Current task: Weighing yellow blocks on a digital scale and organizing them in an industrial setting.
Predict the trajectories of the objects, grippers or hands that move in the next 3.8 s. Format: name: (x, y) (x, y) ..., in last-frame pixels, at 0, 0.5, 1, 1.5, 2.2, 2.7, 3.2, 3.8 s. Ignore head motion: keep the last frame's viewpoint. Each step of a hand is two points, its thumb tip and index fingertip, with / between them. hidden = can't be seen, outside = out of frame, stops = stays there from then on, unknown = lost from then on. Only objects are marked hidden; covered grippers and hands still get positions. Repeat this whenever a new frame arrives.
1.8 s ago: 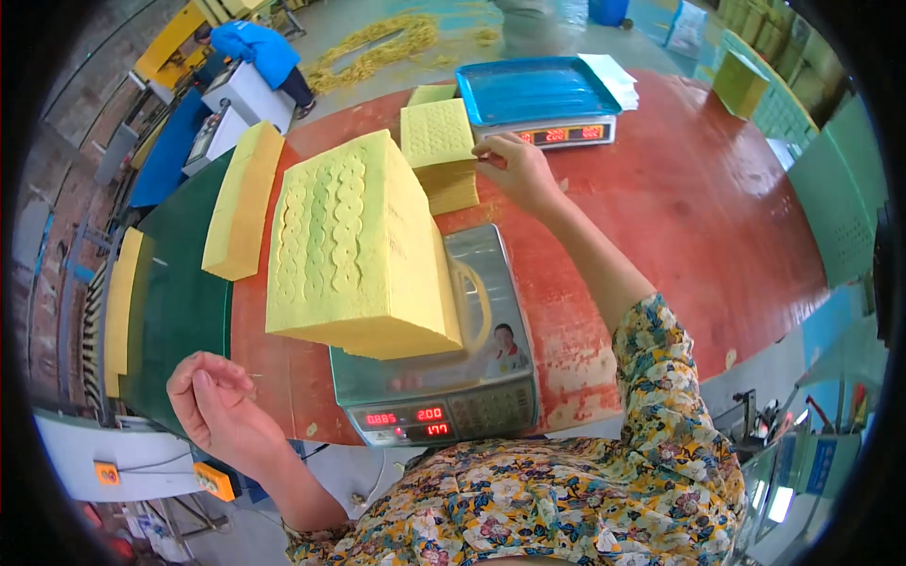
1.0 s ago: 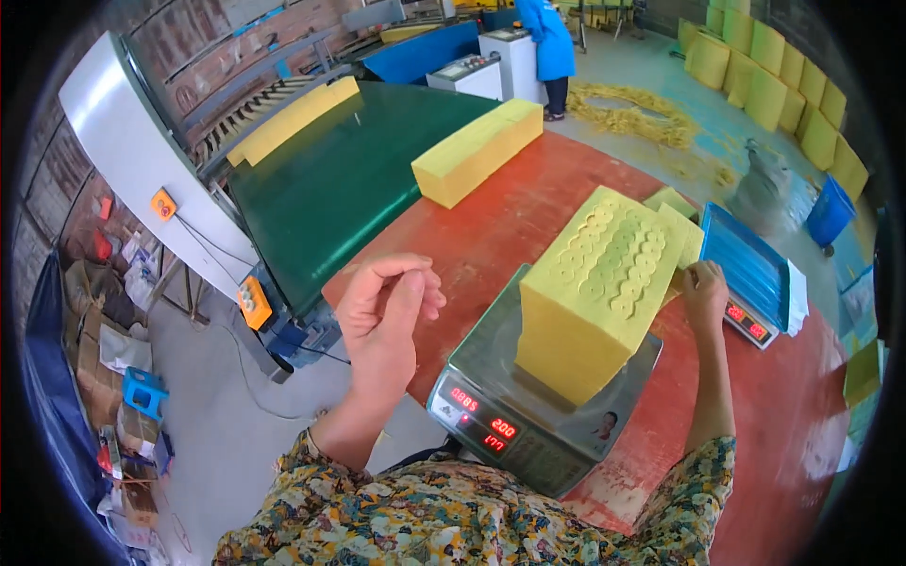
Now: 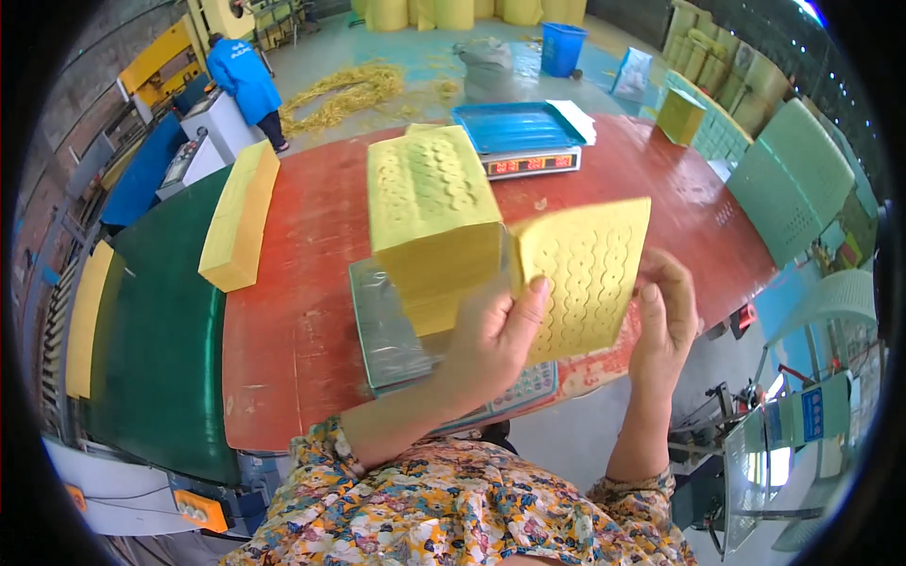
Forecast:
thin bunch of yellow embossed paper sheets: (583, 277) (404, 143) (434, 172) (432, 179) (427, 179) (431, 177) (424, 188) hidden
left hand: (542, 290)/(547, 280) (355, 123)/(363, 125) (375, 147)/(367, 166) (374, 159)/(369, 175) (354, 178)/(347, 155) (364, 199)/(376, 159) (287, 256)/(296, 216) (284, 333)/(298, 291)
right hand: (648, 283)/(646, 263) (472, 141)/(464, 135) (492, 167)/(486, 148) (487, 179)/(482, 162) (498, 172)/(488, 156) (494, 176)/(485, 157) (558, 245)/(551, 228) (574, 383)/(565, 369)

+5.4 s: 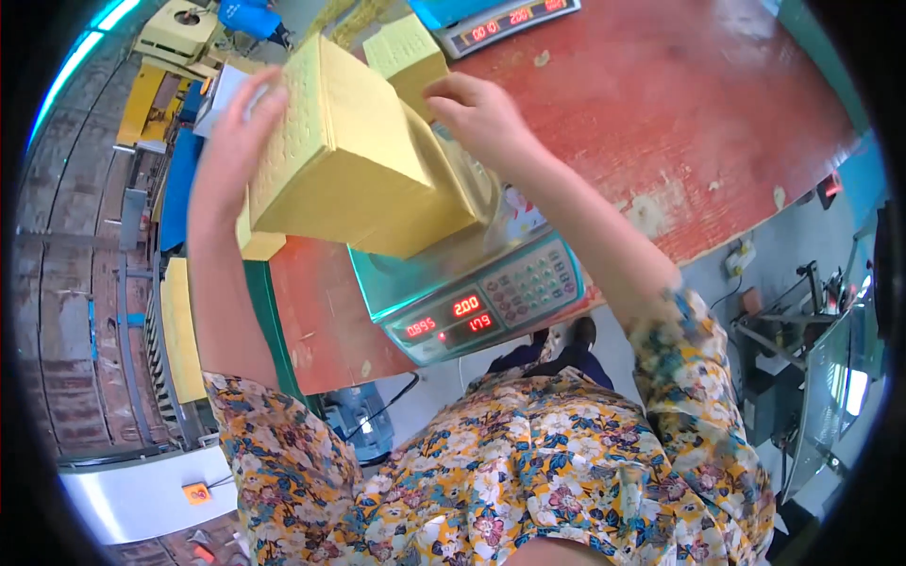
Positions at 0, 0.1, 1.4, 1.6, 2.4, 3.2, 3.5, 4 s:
tall stack of yellow paper: (361, 170) (368, 167) (434, 170) (491, 200) (781, 254) (739, 164) (748, 137) (772, 59)
right hand: (435, 102)/(429, 95) (415, 96)/(412, 102) (475, 238)/(451, 240) (523, 259)/(503, 255) (803, 277)/(795, 246) (806, 165)/(800, 157) (797, 147)/(785, 138) (780, 63)/(764, 60)

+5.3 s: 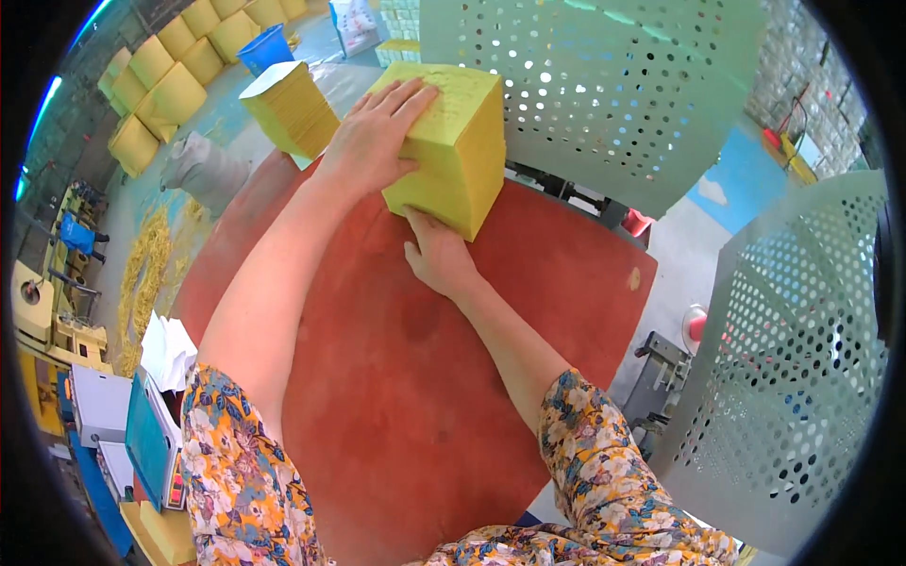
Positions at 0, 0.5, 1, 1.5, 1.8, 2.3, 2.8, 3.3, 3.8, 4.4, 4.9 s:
tall stack of yellow paper: (446, 149) (427, 145) stops
left hand: (409, 160)/(431, 86) (438, 345)/(454, 286) outside unknown
right hand: (409, 245)/(408, 206) (416, 274)/(435, 266) (369, 543)/(353, 538) outside unknown

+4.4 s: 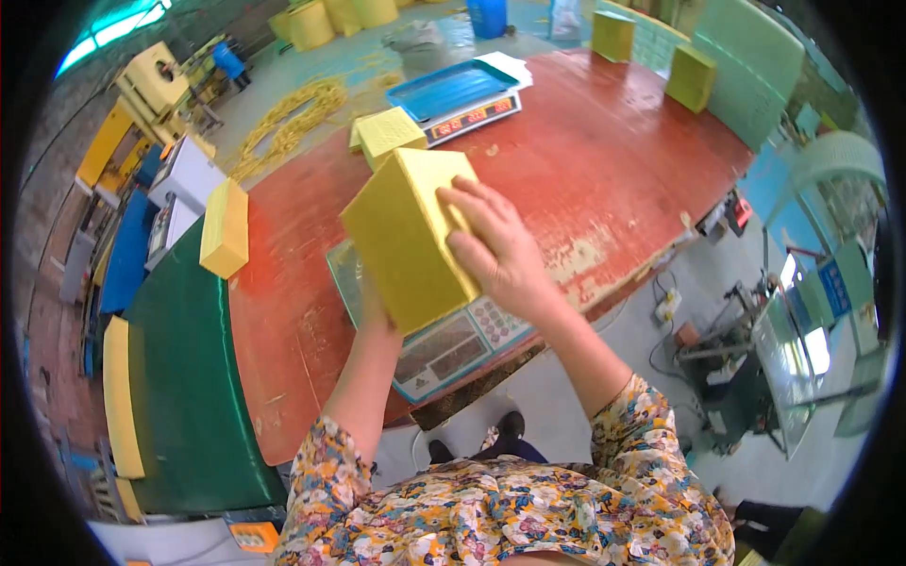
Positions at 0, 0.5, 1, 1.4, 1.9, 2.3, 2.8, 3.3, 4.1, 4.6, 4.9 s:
yellow paper block: (224, 248) (224, 248) (224, 248) (215, 256) (280, 287) (284, 334) (344, 553) hidden hidden hidden hidden
left hand: (392, 225)/(411, 223) (357, 264)/(382, 259) (198, 274)/(200, 276) (272, 212)/(285, 209) (266, 280)/(286, 266) (270, 352)/(293, 335) (595, 519)/(643, 228) (541, 426)/(550, 366) (548, 488)/(570, 461) (558, 512)/(567, 503) (567, 521)/(570, 513)
right hand: (454, 242)/(450, 195) (405, 230)/(399, 201) (290, 384)/(277, 364) (339, 400)/(328, 381) (338, 389)/(332, 376) (356, 423)/(356, 409) (718, 527)/(818, 430) (661, 510)/(685, 486) (538, 510)/(548, 469) (559, 507)/(553, 488) (554, 497)/(546, 478)

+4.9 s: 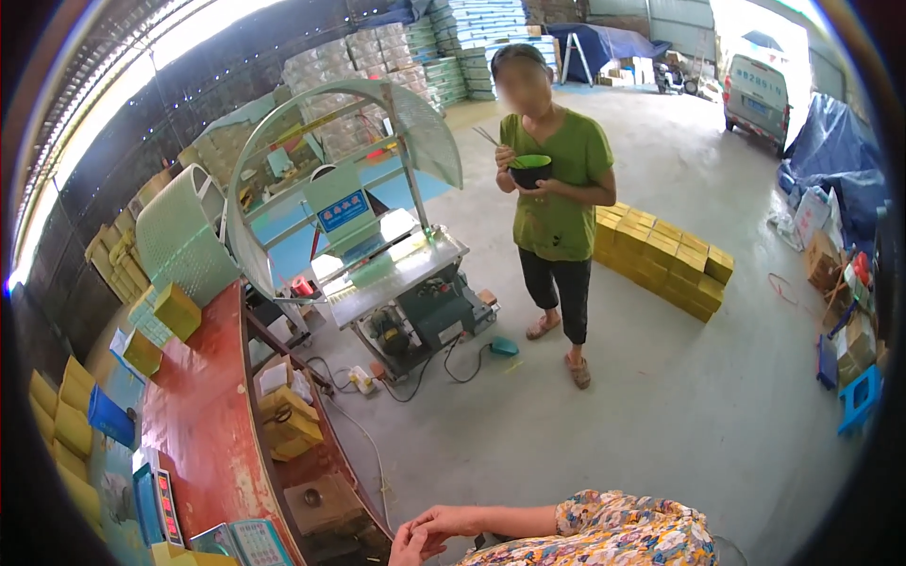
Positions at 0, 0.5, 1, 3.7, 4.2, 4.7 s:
left hand: (419, 527)/(426, 520) (422, 532)/(433, 528) (354, 519)/(309, 499) unknown
right hand: (415, 533)/(403, 537) (421, 530)/(418, 535) (423, 424)/(423, 367) (423, 560)/(418, 557) (412, 468)/(411, 452) (422, 536)/(418, 535)

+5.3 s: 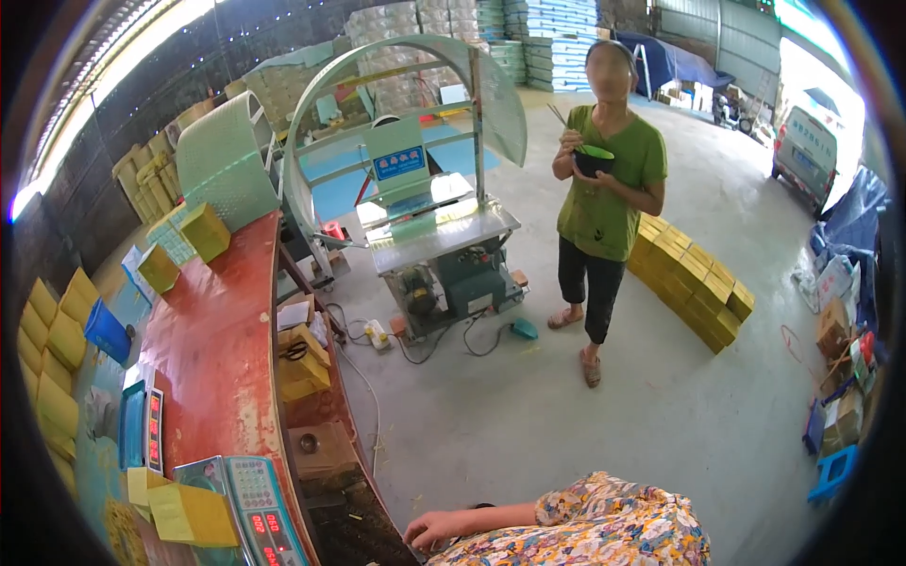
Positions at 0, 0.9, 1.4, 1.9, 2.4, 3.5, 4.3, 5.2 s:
yellow paper block: hidden hidden outside outside outside outside (143, 508) (158, 518)
left hand: outside outside outside outside outside outside (130, 527)/(140, 519) (141, 542)/(154, 537)
right hand: (413, 545)/(404, 545) (396, 480)/(375, 486) (414, 514)/(400, 522) outside outside outside (142, 474)/(150, 483) (158, 490)/(165, 496)

